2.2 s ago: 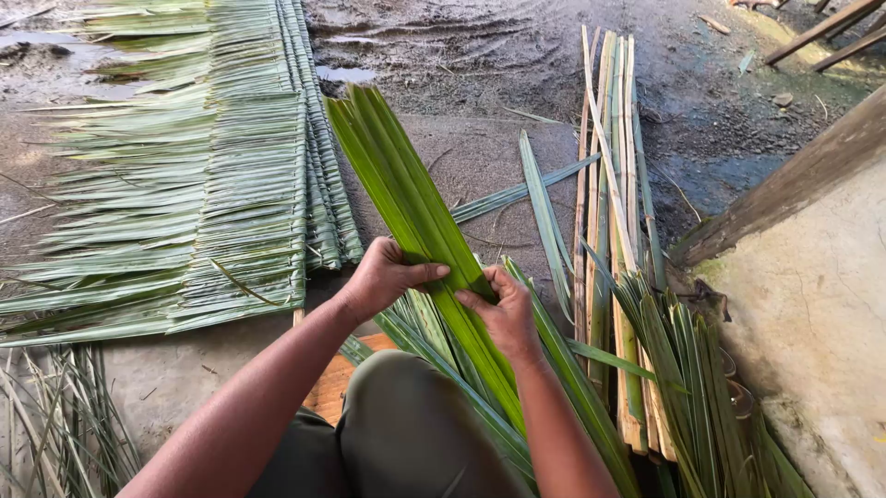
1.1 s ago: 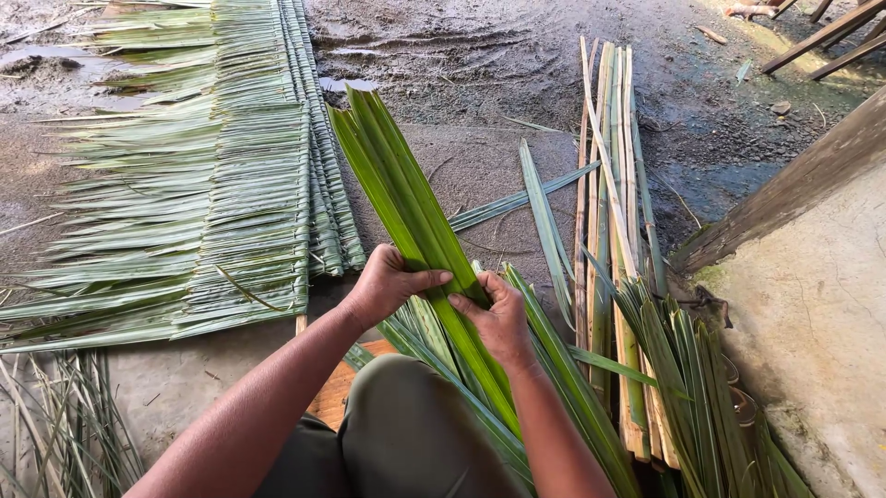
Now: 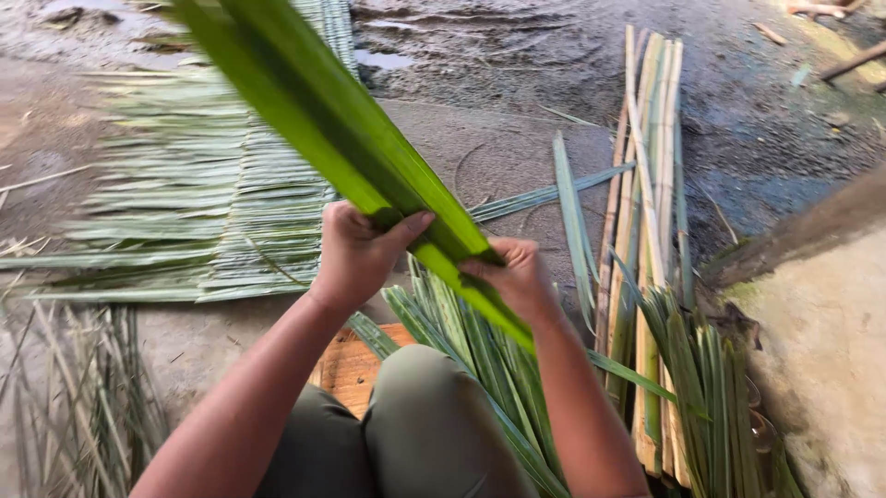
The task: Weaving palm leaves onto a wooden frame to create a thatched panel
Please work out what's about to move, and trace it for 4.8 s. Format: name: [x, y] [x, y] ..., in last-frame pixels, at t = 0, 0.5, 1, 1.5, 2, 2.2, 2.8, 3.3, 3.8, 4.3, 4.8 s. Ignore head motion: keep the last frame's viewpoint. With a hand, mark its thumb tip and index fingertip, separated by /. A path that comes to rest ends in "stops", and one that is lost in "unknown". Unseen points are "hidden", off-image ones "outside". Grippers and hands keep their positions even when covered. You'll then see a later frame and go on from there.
long green palm leaves held together: [381, 180] [328, 356] [350, 334] [350, 331] [352, 330] [347, 329] [348, 331] [346, 331] [337, 321] [340, 326] [328, 332]
left hand: [429, 217]/[414, 230] [267, 361]/[262, 375] [297, 332]/[291, 341] [301, 331]/[296, 338] [303, 325]/[300, 332] [303, 323]/[303, 332] [308, 318]/[304, 327] [307, 317]/[303, 323] [306, 315]/[302, 325] [308, 316]/[306, 329] [309, 318]/[307, 333]
right hand: [453, 271]/[465, 266] [329, 358]/[332, 348] [349, 334]/[351, 328] [347, 327]/[349, 323] [349, 327]/[350, 322] [350, 328]/[352, 323] [349, 330]/[351, 325] [351, 329]/[353, 324] [338, 320]/[334, 308] [340, 329]/[354, 320] [324, 324]/[335, 329]

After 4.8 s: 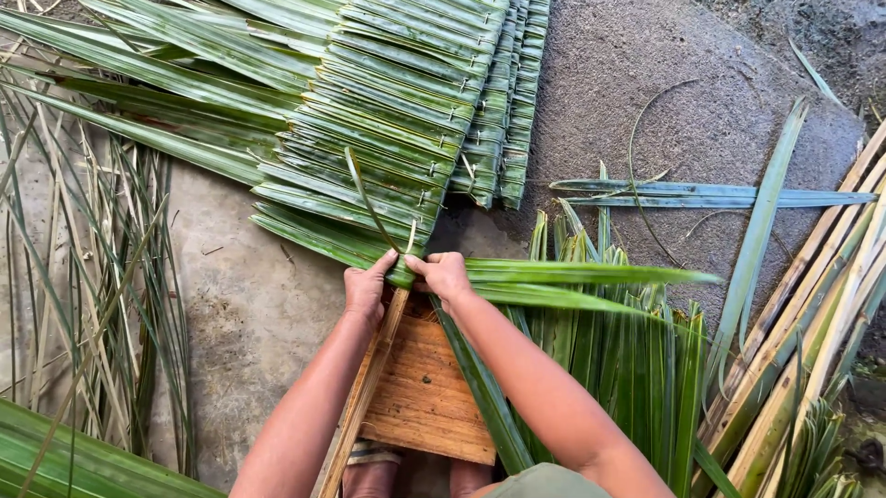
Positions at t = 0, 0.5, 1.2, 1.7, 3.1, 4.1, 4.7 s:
long green palm leaves held together: [408, 270] [360, 245] [316, 227] [320, 236] stops
left hand: [395, 250]/[386, 262] [394, 259]/[410, 282] [318, 267]/[289, 236] [399, 246]/[387, 261] [398, 249]/[389, 262] stops
right hand: [406, 258]/[413, 263] [411, 251]/[414, 249] [420, 260]/[423, 256] [421, 255]/[425, 248] [433, 247]/[439, 244] [425, 303]/[430, 291] [431, 291]/[429, 287]

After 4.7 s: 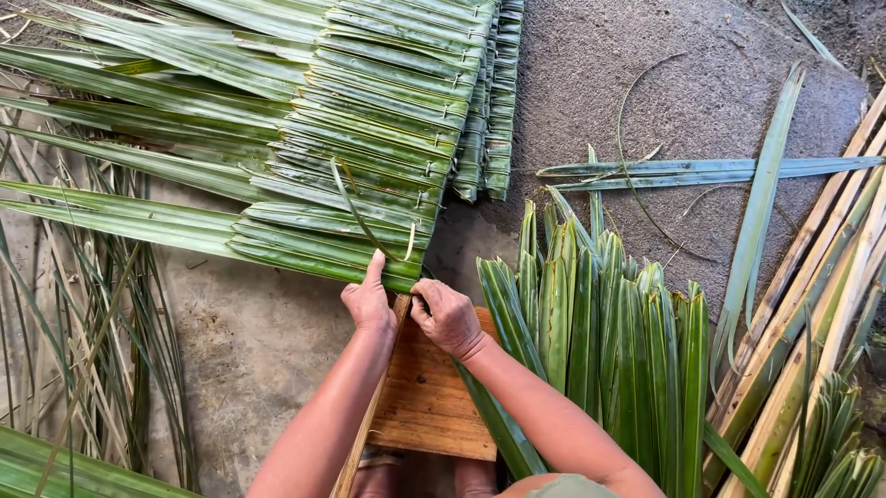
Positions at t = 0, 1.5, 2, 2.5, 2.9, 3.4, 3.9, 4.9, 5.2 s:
long green palm leaves held together: [305, 246] [305, 234] stops
left hand: [380, 256]/[372, 269] [387, 236]/[378, 248] [392, 233]/[376, 241] [391, 237]/[376, 243] stops
right hand: [416, 294]/[413, 290] [412, 238]/[414, 239] [406, 233]/[412, 234] [425, 250]/[422, 249] [427, 248]/[425, 240] [427, 245]/[427, 241] [424, 256]/[427, 242] [430, 263]/[430, 237] [429, 262]/[429, 236]

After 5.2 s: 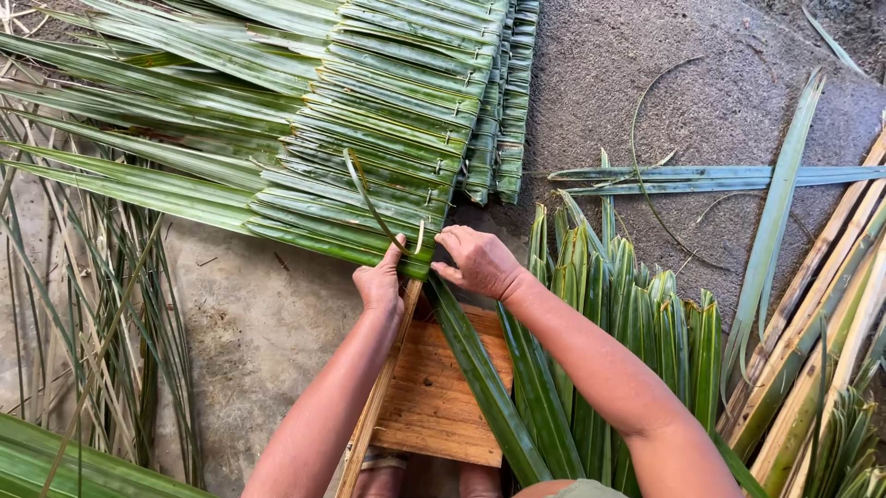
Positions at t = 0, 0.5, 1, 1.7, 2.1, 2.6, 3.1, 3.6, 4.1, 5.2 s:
thin green stitching strip: [368, 201] [368, 201] [368, 201] [368, 201] [368, 201] [361, 200] [453, 219] [406, 313] [396, 317] [366, 241]
left hand: [401, 235]/[390, 248] [403, 235]/[391, 246] [402, 233]/[390, 244] [404, 236]/[391, 247] [406, 236]/[392, 249] [404, 234]/[393, 244] [401, 231]/[389, 243] [398, 234]/[386, 243] [400, 232]/[388, 239] [402, 217]/[386, 238]
right hand: [437, 264]/[438, 238] [433, 263]/[438, 239] [424, 236]/[427, 237] [415, 238]/[422, 238] [421, 242]/[443, 229] [352, 189]/[353, 184] [437, 197]/[442, 194] [411, 227]/[417, 231] [408, 230]/[416, 233] [419, 237]/[412, 230]

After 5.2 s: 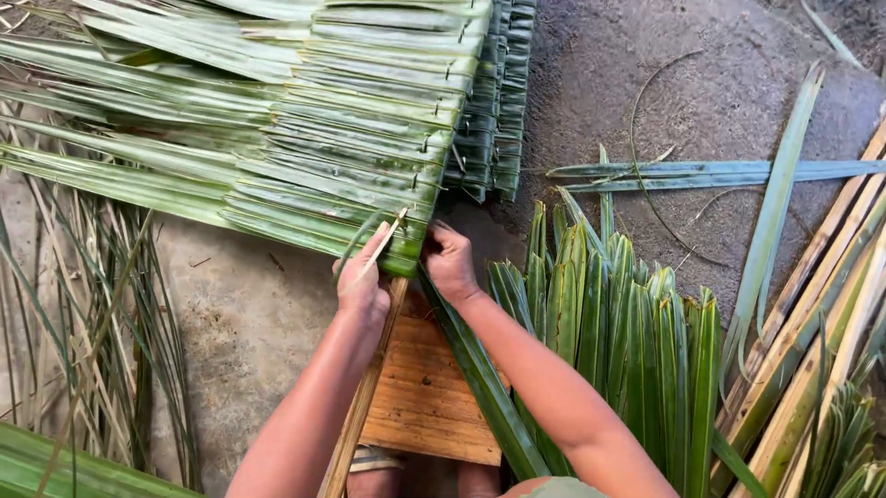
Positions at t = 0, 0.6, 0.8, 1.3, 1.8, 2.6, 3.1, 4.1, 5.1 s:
thin green stitching strip: [357, 245] [356, 246] [358, 260] [361, 265] [381, 261] [379, 262] [322, 366] [373, 240] [351, 269]
left hand: [395, 219]/[379, 241] [391, 218]/[377, 244] [390, 222]/[382, 239] [396, 219]/[385, 244] [403, 217]/[391, 248] [388, 232]/[381, 251] [384, 237]/[378, 241] [368, 223]/[357, 234] [369, 233]/[364, 247]
right hand: [412, 240]/[405, 232] [425, 240]/[420, 252] [415, 244]/[420, 249] [411, 243]/[416, 247] [415, 245]/[416, 248] [387, 290]/[385, 290] outside [345, 214]/[348, 207] [359, 213]/[361, 214]

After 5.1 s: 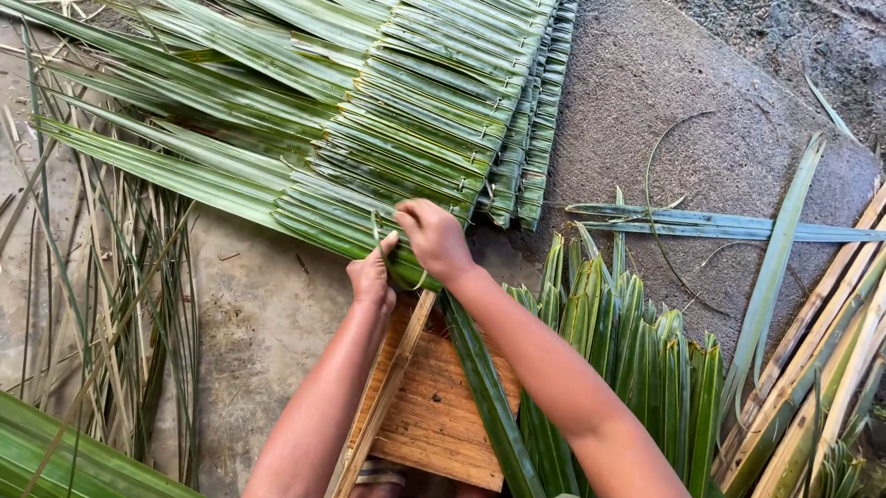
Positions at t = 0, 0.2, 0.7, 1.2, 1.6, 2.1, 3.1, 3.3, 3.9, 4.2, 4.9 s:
thatched palm panel on a wooden stick: [408, 111] [405, 113] [398, 115] [397, 121] [490, 193] stops
thin green stitching strip: [388, 270] [391, 270] [404, 270] [385, 292] [426, 301] [426, 301] [426, 301] hidden hidden hidden hidden
long olive-green palm leaf: hidden hidden hidden hidden [537, 351] [537, 351] [542, 353] [528, 351] [502, 326] [493, 348] [460, 344]
left hand: [397, 237]/[389, 250] [418, 251]/[407, 261] [421, 241]/[409, 252] [400, 236]/[401, 263] [327, 331]/[339, 309] outside [581, 441]/[577, 412] [589, 435]/[574, 408] [575, 347]/[562, 344] [570, 350]/[567, 346] [511, 340]/[513, 334]
right hand: [399, 217]/[400, 218] [387, 314]/[393, 279] [400, 290]/[409, 334] [371, 351]/[377, 314] [631, 428]/[638, 411] [577, 447]/[587, 432] [584, 403]/[585, 391] [574, 412]/[575, 402] [615, 476]/[622, 469] [644, 476]/[654, 463] outside

